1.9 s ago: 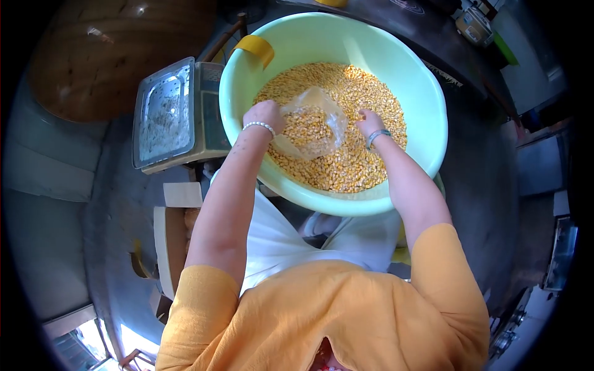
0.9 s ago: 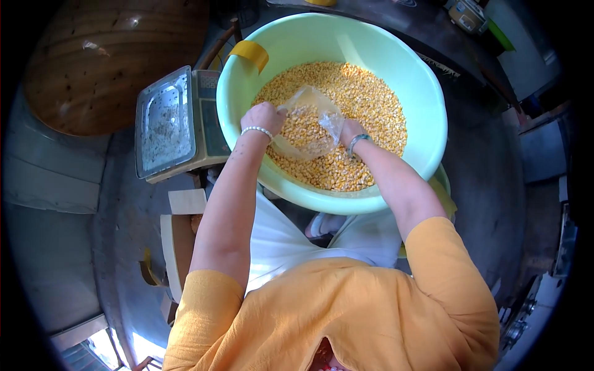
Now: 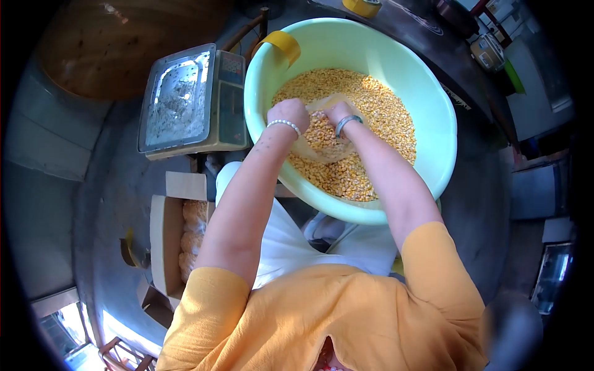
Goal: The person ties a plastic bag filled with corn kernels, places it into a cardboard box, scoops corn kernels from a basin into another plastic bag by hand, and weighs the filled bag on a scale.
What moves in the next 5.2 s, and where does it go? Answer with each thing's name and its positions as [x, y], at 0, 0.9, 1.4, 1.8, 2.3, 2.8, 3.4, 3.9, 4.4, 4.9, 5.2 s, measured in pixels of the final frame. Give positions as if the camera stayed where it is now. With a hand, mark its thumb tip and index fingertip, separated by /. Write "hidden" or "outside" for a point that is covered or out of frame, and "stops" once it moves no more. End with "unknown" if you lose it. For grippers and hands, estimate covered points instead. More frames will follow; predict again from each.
clear plastic bag of corn kernels: [323, 131] [329, 127] [332, 129] [336, 129] [335, 129] [333, 128] [330, 129] [331, 129] [333, 123] [330, 128] [330, 128]
left hand: [304, 113]/[296, 115] [301, 113]/[296, 114] [307, 119]/[296, 117] [312, 101]/[295, 112] [307, 116]/[297, 115] [304, 114]/[295, 114] [299, 116]/[295, 115] [297, 116]/[294, 114] [299, 115]/[292, 114] stops
right hand: [323, 107]/[325, 112] [337, 155]/[331, 153] [360, 116]/[356, 114] [375, 137]/[375, 133] [354, 140]/[360, 145] [369, 124]/[369, 133] [306, 112]/[310, 119] [312, 114]/[308, 112] [315, 142]/[309, 141] [376, 135]/[378, 129] [352, 140]/[354, 138]

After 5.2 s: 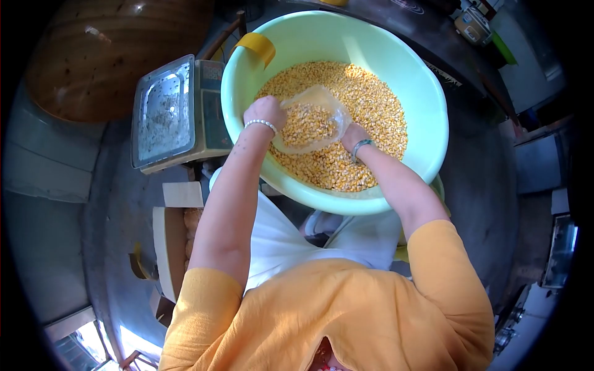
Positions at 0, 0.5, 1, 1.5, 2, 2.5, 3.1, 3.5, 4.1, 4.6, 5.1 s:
right hand: [339, 130]/[342, 128] [341, 128]/[345, 132] [349, 107]/[349, 113] [302, 107]/[307, 111] [324, 109]/[326, 110] [316, 138]/[306, 135] [335, 129]/[337, 124] [336, 129]/[340, 132] [336, 126]/[339, 131] [354, 88]/[356, 99] [299, 110]/[306, 112]

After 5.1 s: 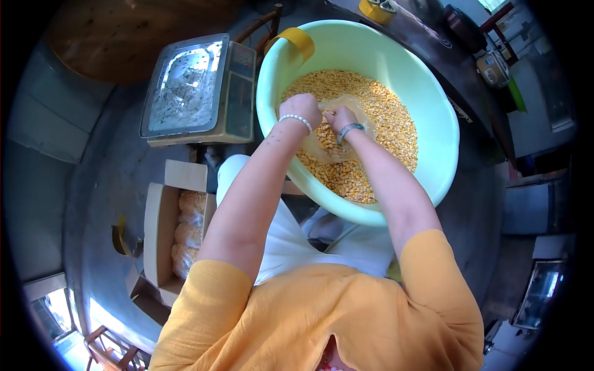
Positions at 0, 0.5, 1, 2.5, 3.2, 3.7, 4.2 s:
clear plastic bag of corn kernels: [333, 131] [337, 130] [342, 129] [342, 129] [341, 130] [344, 124] [339, 126]
right hand: [325, 115]/[331, 118] [350, 136]/[349, 136] [388, 104]/[384, 99] [381, 122]/[380, 126] [315, 111]/[320, 115] [319, 141]/[316, 142] [378, 112]/[370, 110]

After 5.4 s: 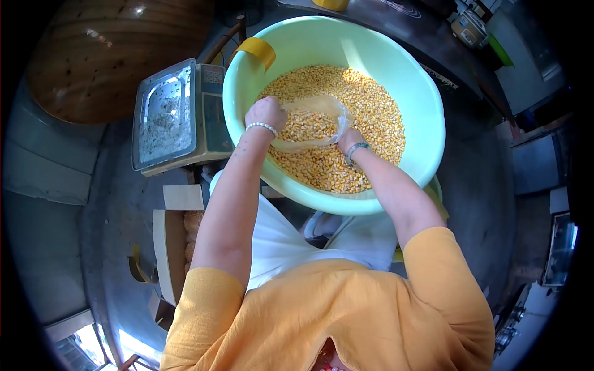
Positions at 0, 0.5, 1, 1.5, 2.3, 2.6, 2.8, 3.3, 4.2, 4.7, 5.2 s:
right hand: [338, 135]/[342, 138] [342, 132]/[347, 134] [301, 110]/[309, 117] [312, 110]/[316, 112] [347, 136]/[350, 137] [339, 137]/[342, 139] [338, 138]/[342, 142] [338, 143]/[345, 144] [283, 116]/[292, 121] [279, 115]/[277, 117] [312, 154]/[305, 155]

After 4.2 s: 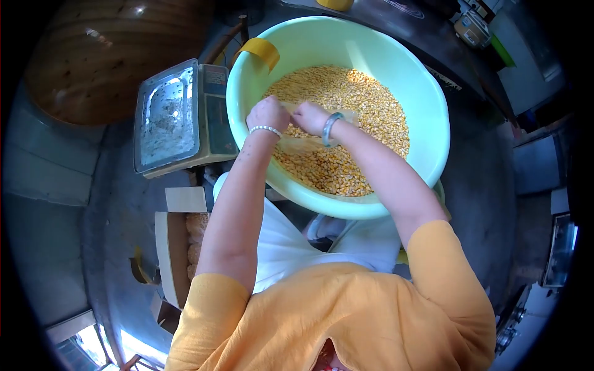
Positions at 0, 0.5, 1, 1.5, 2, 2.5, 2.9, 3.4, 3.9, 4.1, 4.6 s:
left hand: [280, 108]/[276, 109] [282, 106]/[276, 108] [285, 112]/[279, 113] [292, 113]/[283, 115] [294, 110]/[283, 115] [295, 113]/[284, 116] stops
right hand: [288, 118]/[297, 123] [283, 116]/[281, 119] [317, 158]/[310, 158] [367, 122]/[363, 123] [350, 126]/[351, 127] [334, 127]/[345, 95] [357, 127]/[358, 126] [341, 148]/[345, 149] [343, 142]/[352, 142] [336, 142]/[342, 142] [336, 143]/[340, 141]

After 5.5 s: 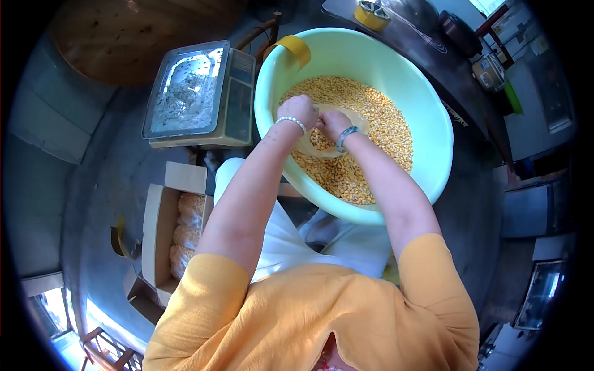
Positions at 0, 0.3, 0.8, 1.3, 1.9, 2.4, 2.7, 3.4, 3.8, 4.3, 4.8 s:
clear plastic bag of corn kernels: [328, 134] [326, 133] [330, 133] [357, 122] [351, 101] [198, 72] [178, 78] [185, 76] [183, 80] stops
left hand: [314, 110]/[307, 110] [315, 108]/[307, 110] [307, 121]/[303, 120] [336, 104]/[335, 107] [316, 70]/[314, 80] [145, 65]/[155, 72] [140, 81]/[147, 86] [164, 77]/[166, 67] [173, 91]/[166, 77] [312, 141]/[311, 140] [325, 166]/[324, 160]
right hand: [316, 124]/[320, 123] [341, 124]/[339, 111] [359, 124]/[357, 126] [387, 104]/[381, 104] [385, 68]/[380, 71] [216, 23]/[218, 25] [182, 34]/[184, 37] [189, 84]/[188, 86] [187, 65]/[176, 59] [313, 111]/[310, 106] [330, 162]/[330, 155]

